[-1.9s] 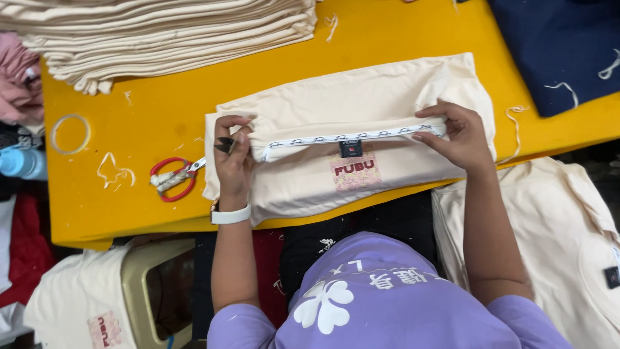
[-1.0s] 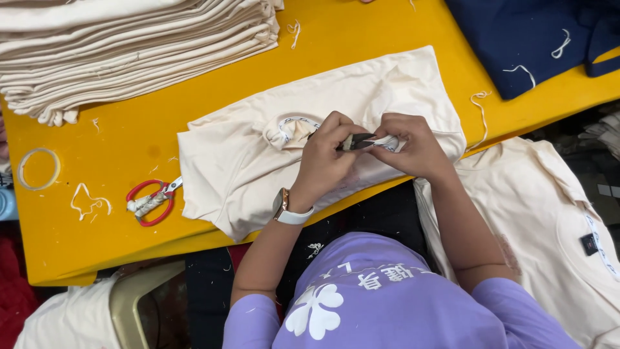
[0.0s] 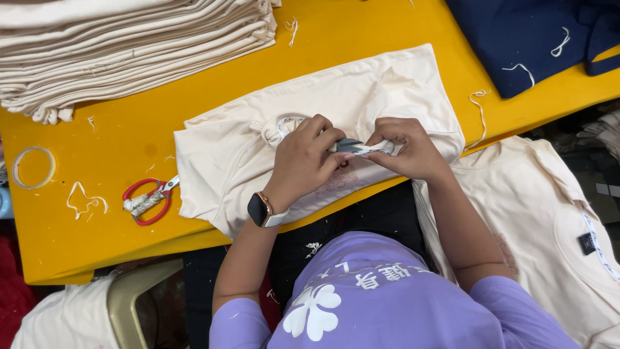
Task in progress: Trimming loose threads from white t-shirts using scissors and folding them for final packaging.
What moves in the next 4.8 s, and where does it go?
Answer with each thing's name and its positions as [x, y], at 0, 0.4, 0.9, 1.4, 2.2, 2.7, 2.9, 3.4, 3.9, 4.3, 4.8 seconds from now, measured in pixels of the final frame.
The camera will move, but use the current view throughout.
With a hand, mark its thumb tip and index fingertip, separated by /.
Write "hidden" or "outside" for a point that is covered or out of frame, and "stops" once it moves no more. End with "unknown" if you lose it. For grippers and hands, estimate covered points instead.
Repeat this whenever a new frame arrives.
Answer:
cream FUBU t-shirt: [315, 143] [317, 143] [311, 143] [326, 141] [342, 130] [319, 125] [319, 127] [326, 122] [324, 133] [321, 126] [335, 111]
black thread snips: [343, 146] [346, 140] [362, 177] [313, 91] [294, 86] [163, 87] [142, 137] [152, 124] stops
left hand: [351, 155]/[341, 141] [355, 149]/[348, 139] [350, 168]/[356, 164] [308, 82]/[310, 88] [316, 82]/[315, 57] [184, 92]/[154, 92] [192, 114]/[161, 102] [396, 93]/[378, 61] [317, 116]/[303, 82] [331, 148]/[339, 132] [347, 146]/[345, 134]
right hand: [363, 155]/[368, 151] [362, 155]/[365, 149] [368, 103]/[373, 92] [392, 125]/[378, 132] [462, 99]/[484, 90] [500, 51]/[499, 51] [447, 37]/[464, 39] [468, 16]/[479, 8] [377, 104]/[364, 85] [343, 143]/[352, 130] [370, 150]/[386, 137]

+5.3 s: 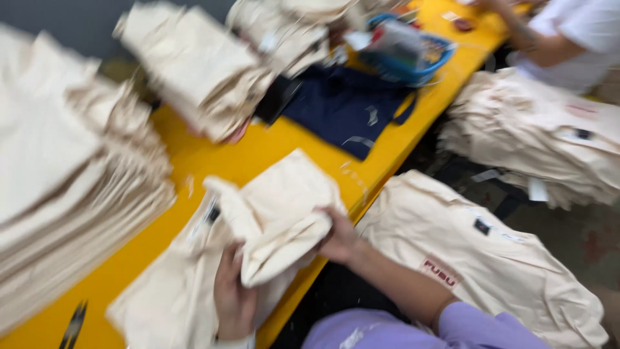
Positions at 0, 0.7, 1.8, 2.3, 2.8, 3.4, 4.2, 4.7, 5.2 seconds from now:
cream FUBU t-shirt: [237, 247] [242, 250] [249, 247] [255, 215] [233, 243] [237, 255] stops
red-handled scissors: outside outside outside outside [190, 307] [265, 259] [283, 263] stops
left hand: [241, 256]/[238, 242] [209, 271]/[194, 243] outside/[113, 335] unknown
right hand: [316, 211]/[299, 203] [325, 190]/[307, 190] [337, 184]/[317, 173] [283, 228]/[279, 192] [286, 227]/[277, 196] [291, 230]/[286, 195] [297, 243]/[294, 208] [296, 245]/[293, 209] [293, 248]/[289, 212]

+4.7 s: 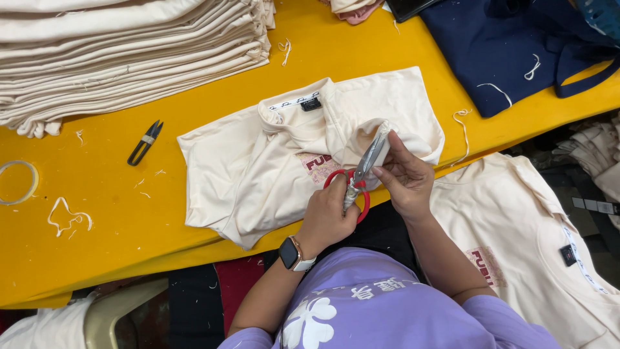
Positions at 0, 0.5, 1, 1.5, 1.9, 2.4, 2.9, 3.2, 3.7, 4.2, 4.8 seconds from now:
red-handled scissors: [356, 181] [359, 180] [358, 179] [349, 185] [354, 190] [359, 187] [350, 192] [352, 193] [357, 190] [354, 186] [344, 197]
left hand: [351, 206]/[349, 192] [357, 205]/[354, 190] [355, 204]/[354, 183] [350, 209]/[348, 188] [351, 211]/[349, 193] [354, 210]/[354, 192] [348, 215]/[346, 201] [349, 215]/[347, 200] [353, 214]/[354, 199] [353, 209]/[353, 192] [341, 218]/[338, 206]

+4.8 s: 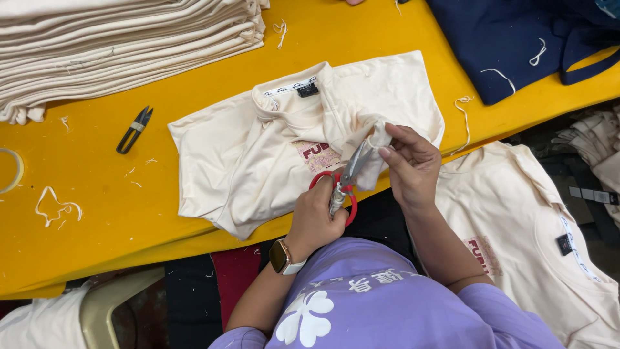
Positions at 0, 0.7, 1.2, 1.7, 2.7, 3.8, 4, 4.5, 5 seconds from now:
cream FUBU t-shirt: [304, 141] [304, 140] [304, 140] [304, 140] [303, 139] [301, 144] [306, 128] [308, 134] [310, 135]
red-handled scissors: [343, 187] [348, 185] [349, 182] [350, 180] [352, 180] [350, 181] [338, 178] [347, 173] [343, 172]
left hand: [339, 208]/[336, 196] [341, 207]/[342, 194] [340, 205]/[343, 187] [344, 204]/[345, 189] [348, 205]/[346, 190] [347, 202]/[352, 181] [338, 199]/[341, 182] [347, 194]/[346, 182] [341, 197]/[345, 172]
right hand: [380, 153]/[392, 124] [372, 158]/[393, 123] [374, 156]/[390, 126] [373, 157]/[387, 128] [371, 154]/[389, 119] [379, 149]/[383, 132] [367, 147]/[374, 121] [369, 150]/[380, 116] [366, 151]/[378, 116]

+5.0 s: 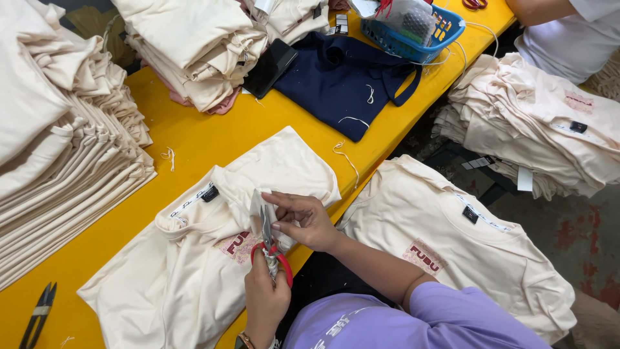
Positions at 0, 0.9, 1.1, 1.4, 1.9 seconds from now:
right hand: [271, 226]/[265, 196] [282, 222]/[280, 187] [282, 223]/[280, 187] [281, 224]/[278, 189] [283, 222]/[281, 184]

